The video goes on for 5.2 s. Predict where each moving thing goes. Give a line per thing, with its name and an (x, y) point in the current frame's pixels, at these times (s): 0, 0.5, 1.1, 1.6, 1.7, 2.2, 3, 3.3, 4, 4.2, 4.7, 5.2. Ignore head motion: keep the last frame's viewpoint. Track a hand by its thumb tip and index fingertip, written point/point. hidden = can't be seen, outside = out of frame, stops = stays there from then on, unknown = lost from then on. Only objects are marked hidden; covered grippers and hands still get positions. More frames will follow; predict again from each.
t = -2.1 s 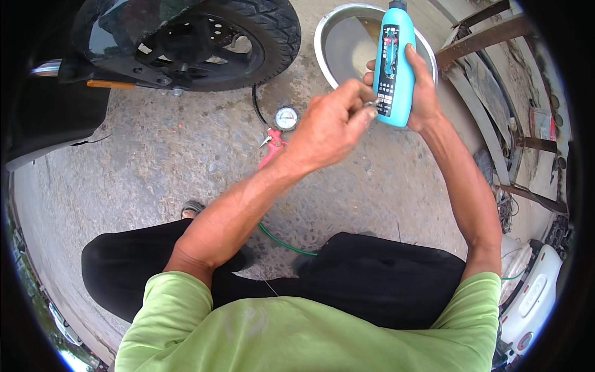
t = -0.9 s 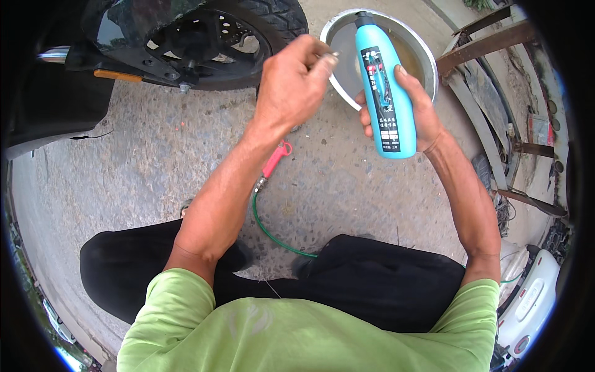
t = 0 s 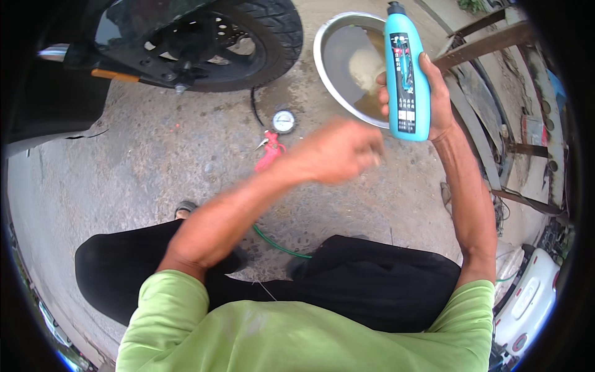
turquoise sealant bottle: (407, 78) (401, 93) (401, 85) (393, 83) (391, 81) (393, 83) (379, 101) (372, 111) (364, 129) (363, 127) (368, 129) (363, 129)
black nozzle cap: (396, 8) (373, 12) (381, 9) (383, 12) (385, 13) (395, 14) (381, 48) (372, 67) (351, 100) (353, 95) (349, 94) (351, 99)
short translucent blue tube: (406, 71) (405, 71) (404, 72) (389, 64) (387, 59) (371, 26) (353, 91) (333, 59) hidden hidden hidden (333, 86)
small metal valve tool: (376, 159) (400, 100) (398, 122) (382, 86) (379, 81) (349, 20) hidden hidden hidden hidden hidden hidden
left hand: (374, 158)/(377, 154) (385, 99)/(397, 90) (388, 123)/(394, 115) (378, 92)/(369, 84) (377, 89)/(368, 79) (352, 27)/(343, 19) (350, 114)/(346, 90) (325, 57)/(332, 59) (351, 69)/(345, 71) (347, 55)/(337, 80) (350, 110)/(346, 82) (343, 112)/(348, 84)
right hand: (425, 53)/(381, 75) (424, 69)/(372, 84) (421, 61)/(376, 71) (411, 56)/(367, 65) (409, 54)/(368, 61) (413, 60)/(367, 74) (381, 108)/(361, 101) (366, 126)/(358, 107) (370, 151)/(352, 127) (369, 149)/(351, 125) (369, 152)/(354, 125) (359, 152)/(356, 119)

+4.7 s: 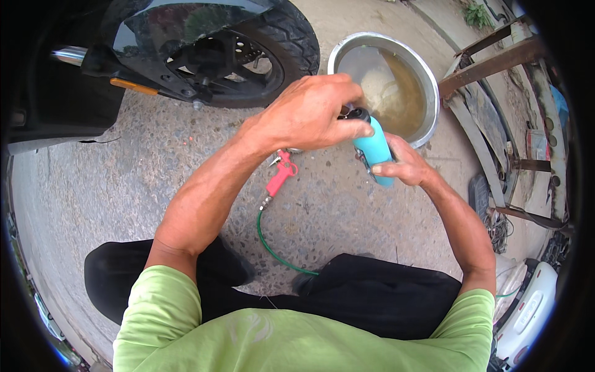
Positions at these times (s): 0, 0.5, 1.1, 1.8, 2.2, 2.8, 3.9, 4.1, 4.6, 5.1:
turquoise sealant bottle: (376, 151) (370, 150) (366, 142) (372, 140) (362, 163) (368, 163) (369, 168) (372, 166) (370, 162) (368, 160)
black nozzle cap: (358, 116) (360, 121) (353, 113) (361, 105) (369, 95) stops
short translucent blue tube: hidden (346, 111) (334, 103) (321, 94) hidden hidden hidden (310, 202) stops
round white foil seal: hidden hidden hidden (372, 119) (361, 143) (367, 145) (366, 155) (366, 153) (365, 146) (362, 134)
left hand: (359, 134)/(356, 106) (352, 136)/(357, 108) (363, 122)/(335, 116) (356, 103)/(343, 106) (349, 151)/(358, 140) (333, 126)/(335, 122) (325, 187)/(328, 182) (344, 148)/(348, 144) (362, 153)/(361, 140) (354, 126)/(353, 115)
right hand: (376, 173)/(362, 146) (367, 173)/(364, 140) (361, 165)/(369, 136) (361, 162)/(373, 131) (358, 191)/(355, 158) (364, 190)/(359, 156) (370, 190)/(366, 157) (371, 188)/(368, 155) (369, 184)/(367, 154) (365, 183)/(365, 152)

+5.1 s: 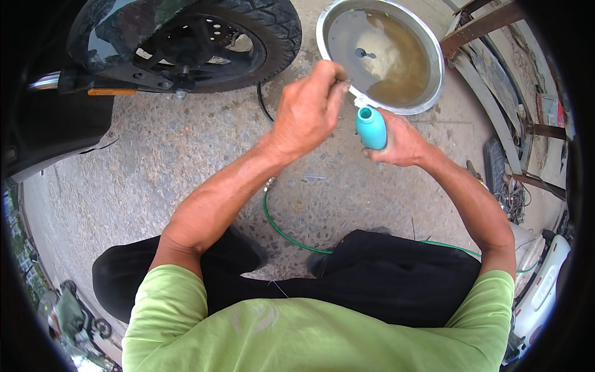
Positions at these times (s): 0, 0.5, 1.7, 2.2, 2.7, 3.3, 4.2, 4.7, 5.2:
turquoise sealant bottle: (371, 128) (378, 138) (375, 145) stops
black nozzle cap: (361, 53) (361, 53) (402, 38) (380, 58) (356, 74) (354, 100) (351, 111) (359, 90) (392, 80)
round white foil seal: (360, 100) hidden (326, 104) (326, 104) hidden hidden hidden hidden hidden
left hand: (347, 91)/(344, 80) (330, 121)/(333, 113) (379, 54)/(381, 40) (364, 77)/(368, 59) (352, 86)/(355, 69) (355, 110)/(354, 95) (352, 122)/(353, 107) (361, 94)/(361, 77) (354, 123)/(352, 110)
right hand: (370, 154)/(367, 119) (369, 156)/(369, 123) (372, 162)/(370, 130) (374, 161)/(372, 129) (375, 162)/(373, 127) (376, 161)/(372, 126) (381, 162)/(379, 126) (406, 112)/(403, 100) (407, 63)/(396, 63)

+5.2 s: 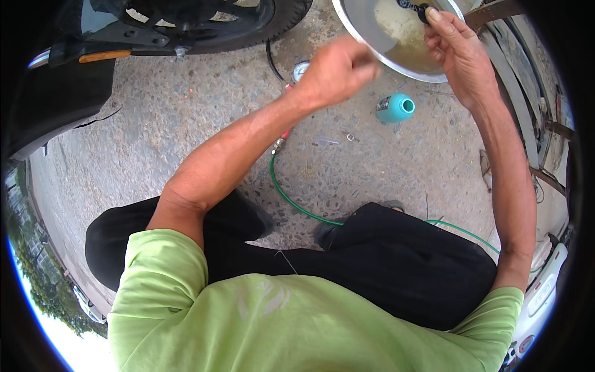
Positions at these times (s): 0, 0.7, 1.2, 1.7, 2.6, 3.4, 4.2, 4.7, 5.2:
black nozzle cap: (424, 13) (407, 21) (407, 15) (409, 15) (417, 11) (420, 12) (418, 16) (422, 10) (346, 18)
short translucent blue tube: (325, 142) (364, 69) (366, 5) (364, 7) (397, 3) (399, 1) (371, 2) outside outside
left hand: (371, 82)/(369, 69) (356, 77)/(359, 73) (380, 14)/(380, 5) (379, 11)/(385, 12) outside/(385, 11) outside/(390, 9) (392, 20)/(390, 8) (390, 9)/outside (342, 17)/outside
right hand: (432, 20)/(419, 21) (408, 25)/(402, 23) (409, 23)/(399, 16) (408, 23)/(401, 17) (412, 33)/(417, 14) (415, 37)/(426, 21) (414, 33)/(409, 22) (428, 10)/(418, 12) (360, 2)/(342, 19)

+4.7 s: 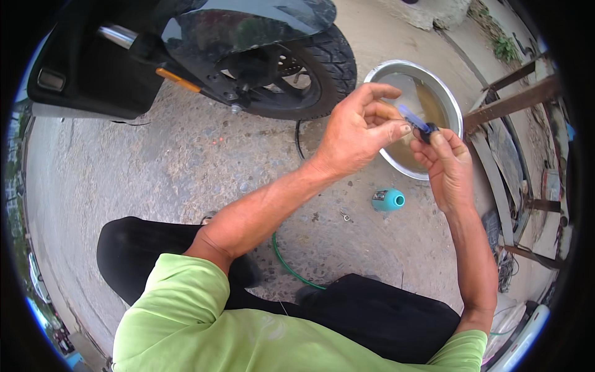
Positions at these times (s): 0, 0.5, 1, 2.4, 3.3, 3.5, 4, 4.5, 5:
black nozzle cap: (429, 133) (376, 135) hidden hidden hidden hidden hidden hidden hidden
short translucent blue tube: (413, 118) (364, 112) (296, 96) (297, 94) (302, 83) stops
left hand: (407, 136)/(403, 105) (374, 134)/(381, 117) (295, 98)/(301, 101) (296, 87)/(302, 95) (297, 84)/(303, 92) (298, 84)/(303, 93) (296, 88)/(299, 96) stops
right hand: (432, 134)/(425, 133) (389, 127)/(372, 133) (326, 112)/(330, 110) (309, 74)/(299, 76) (306, 76)/(298, 78) (307, 76)/(299, 76) (308, 75)/(302, 70) stops

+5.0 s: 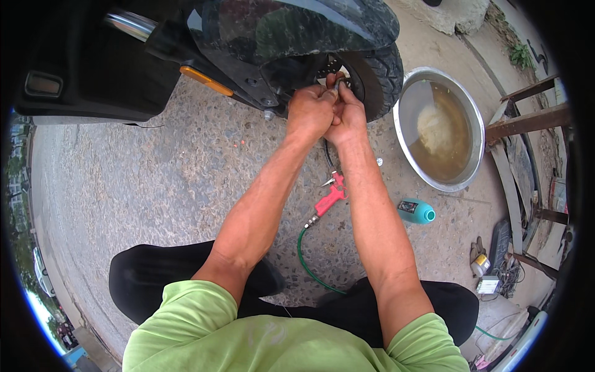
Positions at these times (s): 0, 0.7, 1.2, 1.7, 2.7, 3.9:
turquoise sealant bottle: (416, 211) (416, 211) (416, 211) (408, 207) (345, 177) (348, 181)
left hand: (332, 91)/(333, 103) (337, 89)/(340, 101) (339, 99)/(339, 117) (335, 103)/(337, 117) (354, 107)/(342, 121) (349, 109)/(341, 118)
right hand: (343, 82)/(337, 74) (345, 92)/(334, 90) (411, 242)/(410, 226) (396, 217)/(412, 193) (333, 192)/(340, 189) (362, 163)/(335, 173)

